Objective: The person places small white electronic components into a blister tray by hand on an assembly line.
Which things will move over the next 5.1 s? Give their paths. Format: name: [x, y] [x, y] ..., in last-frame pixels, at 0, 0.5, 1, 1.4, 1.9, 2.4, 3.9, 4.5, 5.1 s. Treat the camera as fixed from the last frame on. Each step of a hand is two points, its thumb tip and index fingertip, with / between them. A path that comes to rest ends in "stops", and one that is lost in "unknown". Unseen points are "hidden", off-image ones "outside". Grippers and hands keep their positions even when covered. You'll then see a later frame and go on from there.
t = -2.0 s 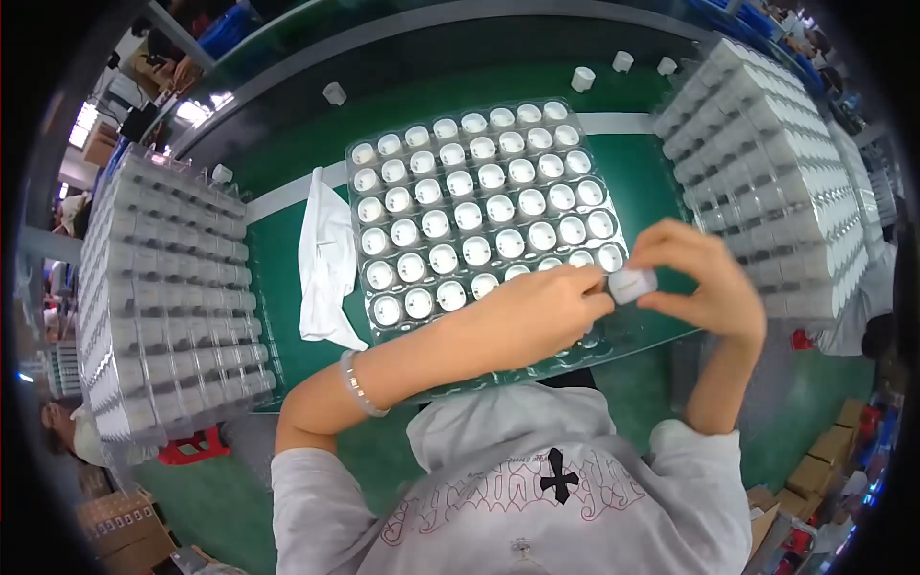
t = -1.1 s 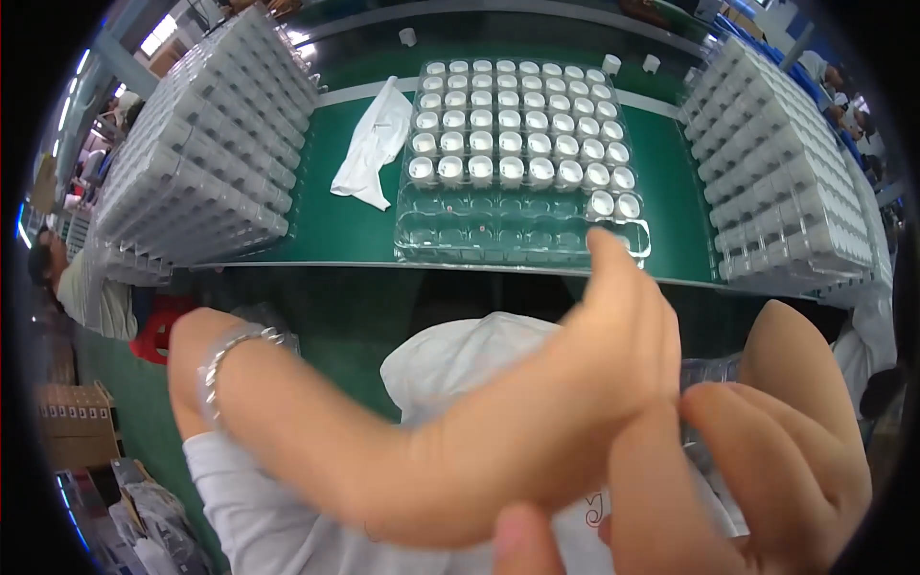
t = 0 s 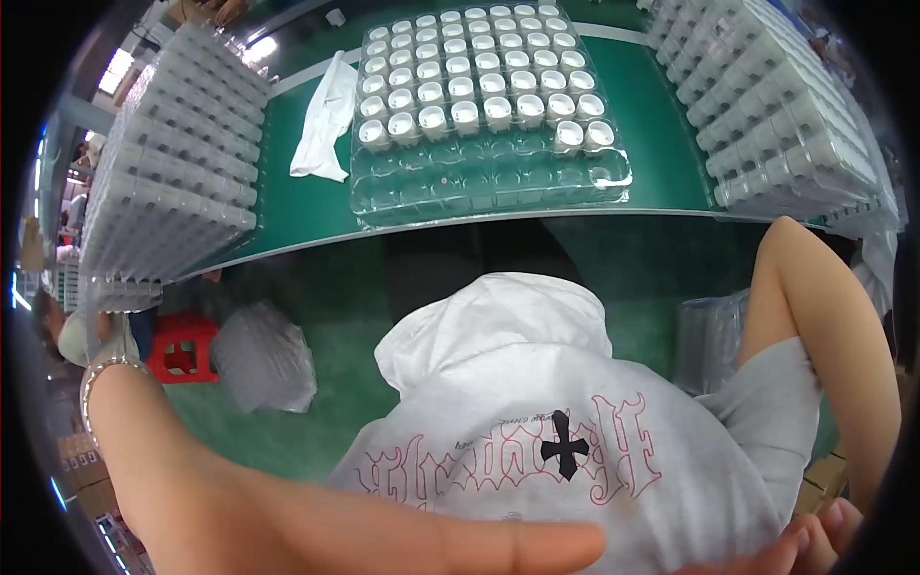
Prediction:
left hand: outside [261, 540]/outside [195, 88]/[215, 59] [322, 38]/[326, 30] [353, 48]/[349, 53] [343, 62]/[347, 50] [276, 131]/[279, 129] [278, 136]/[279, 131] [281, 137]/[281, 131]

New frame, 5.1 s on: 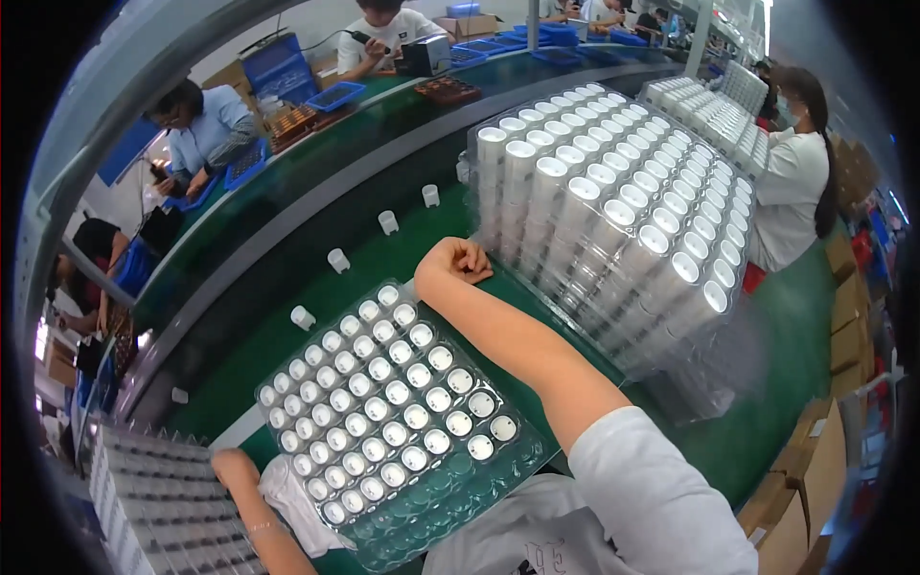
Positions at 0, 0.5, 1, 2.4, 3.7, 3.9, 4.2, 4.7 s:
small white pod: [430, 196] [430, 196] [430, 196] [430, 196] [430, 196] [430, 196] [325, 242] [205, 347]
small white pod: [463, 171] [463, 171] [463, 171] [463, 171] [430, 199] [416, 210] [387, 234] [299, 316]
left hand: [241, 476]/[237, 469] [244, 480]/[247, 488] [257, 424]/[261, 436] [256, 424]/[259, 439] [256, 424]/[260, 442] [251, 425]/[254, 443] [268, 360]/[252, 346] [250, 359]/[205, 332]
right hand: [497, 270]/[492, 263] [467, 281]/[469, 281] [476, 273]/[474, 273] [476, 276]/[475, 276] [418, 212]/[408, 195] [389, 241]/[380, 214] [326, 254]/[323, 236] [275, 328]/[246, 291]

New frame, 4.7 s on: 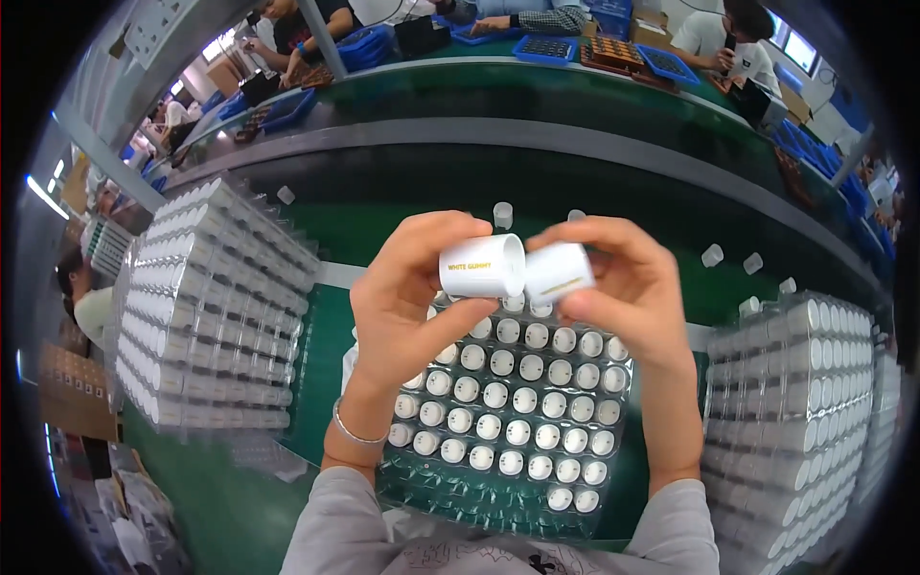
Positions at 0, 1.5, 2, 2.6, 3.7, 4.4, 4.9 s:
small white pod: [482, 267] [480, 309] [430, 358] [389, 451] [396, 460] stops
small white pod: [558, 272] [534, 316] [487, 353] [405, 477] hidden hidden hidden
left hand: [501, 298]/[483, 234] [499, 275]/[528, 281] [495, 365]/[444, 254] [396, 463]/[394, 448] [396, 418]/[394, 393] [403, 404]/[400, 389] [412, 406]/[410, 390]
right hand: [570, 310]/[559, 228] [601, 283]/[598, 293] [531, 361]/[574, 320] [429, 482]/[418, 462] [423, 506]/[377, 489] [432, 506]/[384, 497] [441, 514]/[393, 499]

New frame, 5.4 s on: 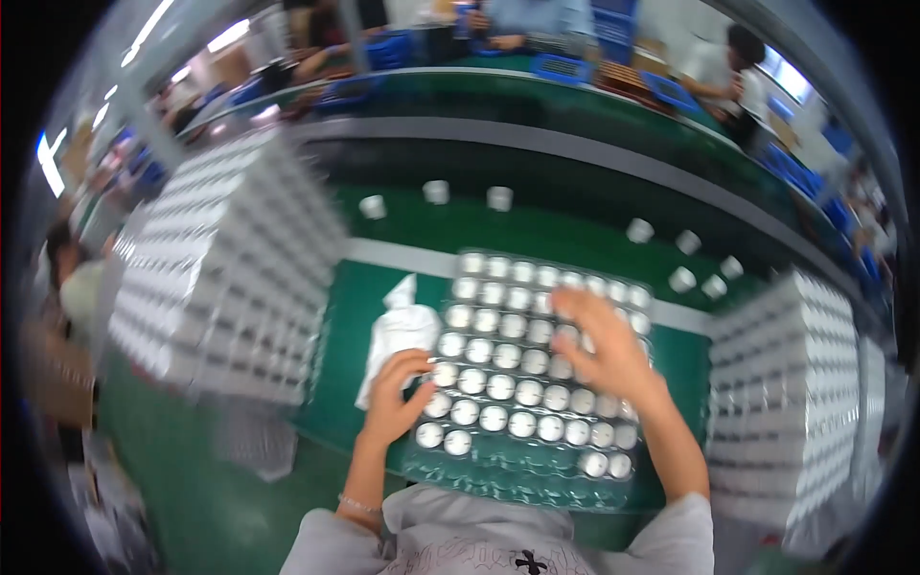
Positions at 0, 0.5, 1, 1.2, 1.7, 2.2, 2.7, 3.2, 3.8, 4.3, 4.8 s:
small white pod: [640, 230] [640, 230] [574, 269] [550, 323] [534, 322] [533, 328] [534, 341] [534, 328] [534, 332] [555, 384] [556, 393]
small white pod: [689, 241] [689, 241] [619, 301] [548, 353] [568, 318] [570, 326] [568, 339] [550, 377] [562, 367] [572, 332] [573, 331]
left hand: [430, 386]/[430, 369] [429, 387]/[430, 370] [507, 341]/[499, 299] [541, 345]/[536, 301] [530, 346]/[521, 308] [522, 338]/[520, 300] [517, 327]/[517, 334] [522, 331]/[514, 324] [528, 344]/[516, 323] [545, 401]/[569, 346] [548, 409]/[577, 347]
right hand: [569, 337]/[564, 303] [650, 255]/[659, 235] [573, 280]/[575, 253] [552, 340]/[549, 299] [570, 344]/[575, 295] [583, 325]/[577, 314] [593, 316]/[579, 332] [558, 382]/[541, 333] [569, 358]/[557, 308] [597, 313]/[566, 307] [596, 311]/[566, 310]

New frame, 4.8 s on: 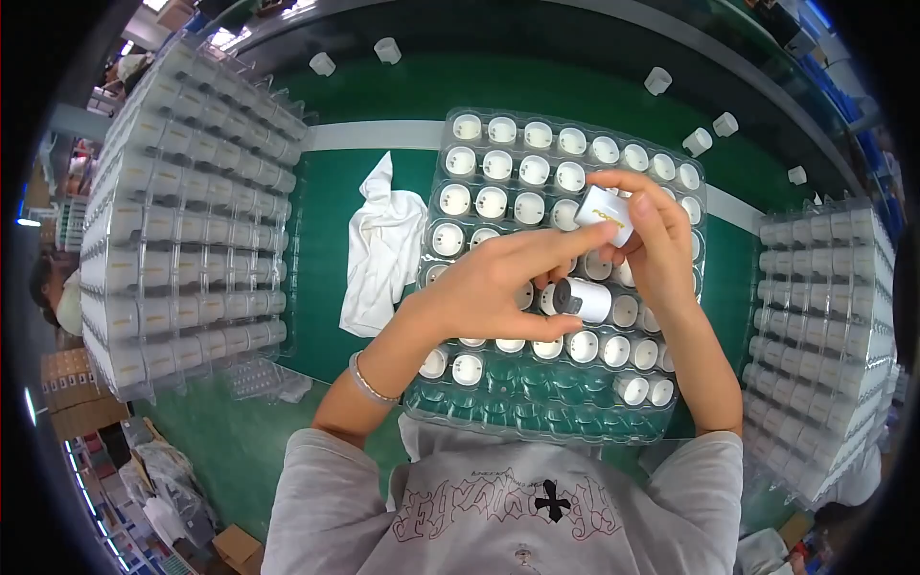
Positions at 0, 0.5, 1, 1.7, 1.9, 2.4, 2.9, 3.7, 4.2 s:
small white pod: [582, 300] [584, 300] [519, 221] [501, 378] stops
small white pod: [605, 216] [609, 203] [582, 220] [537, 382] stops
small white pod: [657, 81] [657, 81] [657, 81] [657, 81] [657, 81] [587, 56] [458, 210] [494, 234] [498, 261]
small white pod: [697, 141] [697, 141] [697, 141] [697, 141] [697, 141] [636, 174] [573, 209] [557, 232] [558, 262]
left hand: [572, 321]/[610, 237] [559, 324]/[601, 224] [525, 268]/[497, 175] [512, 363]/[514, 334] [537, 274]/[533, 262] [516, 257]/[515, 223] [500, 248]/[482, 195] [510, 266]/[494, 205] [489, 250]/[489, 260]
right hand: [635, 187]/[588, 183] [629, 190]/[590, 172] [569, 267]/[574, 199] [565, 370]/[563, 321] [671, 124]/[684, 96] [593, 77]/[588, 46] [580, 241]/[573, 162] [570, 257]/[566, 205] [575, 231]/[561, 247]

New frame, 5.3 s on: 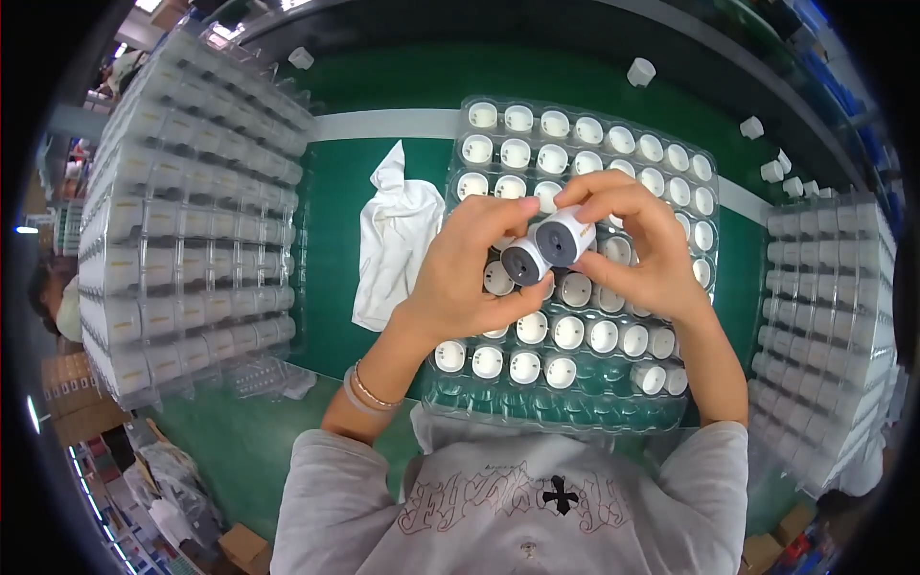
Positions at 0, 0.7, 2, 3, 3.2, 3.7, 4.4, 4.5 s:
small white pod: [528, 259] [598, 377] stops
small white pod: [563, 237] [625, 375] stops
small white pod: [750, 128] [750, 128] [716, 112] [526, 218] [527, 208] [538, 224] [562, 287] [554, 273]
small white pod: [772, 171] [772, 171] hidden [591, 213] [592, 212] [598, 222] [587, 209] [585, 200]
left hand: [539, 275]/[535, 200] [573, 398]/[615, 359] [473, 170]/[464, 143] [525, 249]/[518, 192] [526, 239]/[511, 166] [515, 225]/[517, 214] [549, 307]/[573, 225] [539, 287]/[548, 188]
right hand: [576, 261]/[581, 213] [643, 381]/[664, 352] [722, 124]/[731, 87] [585, 248]/[592, 198] [590, 241]/[596, 193] [626, 198]/[610, 215] [622, 172]/[580, 213] [619, 171]/[575, 209]

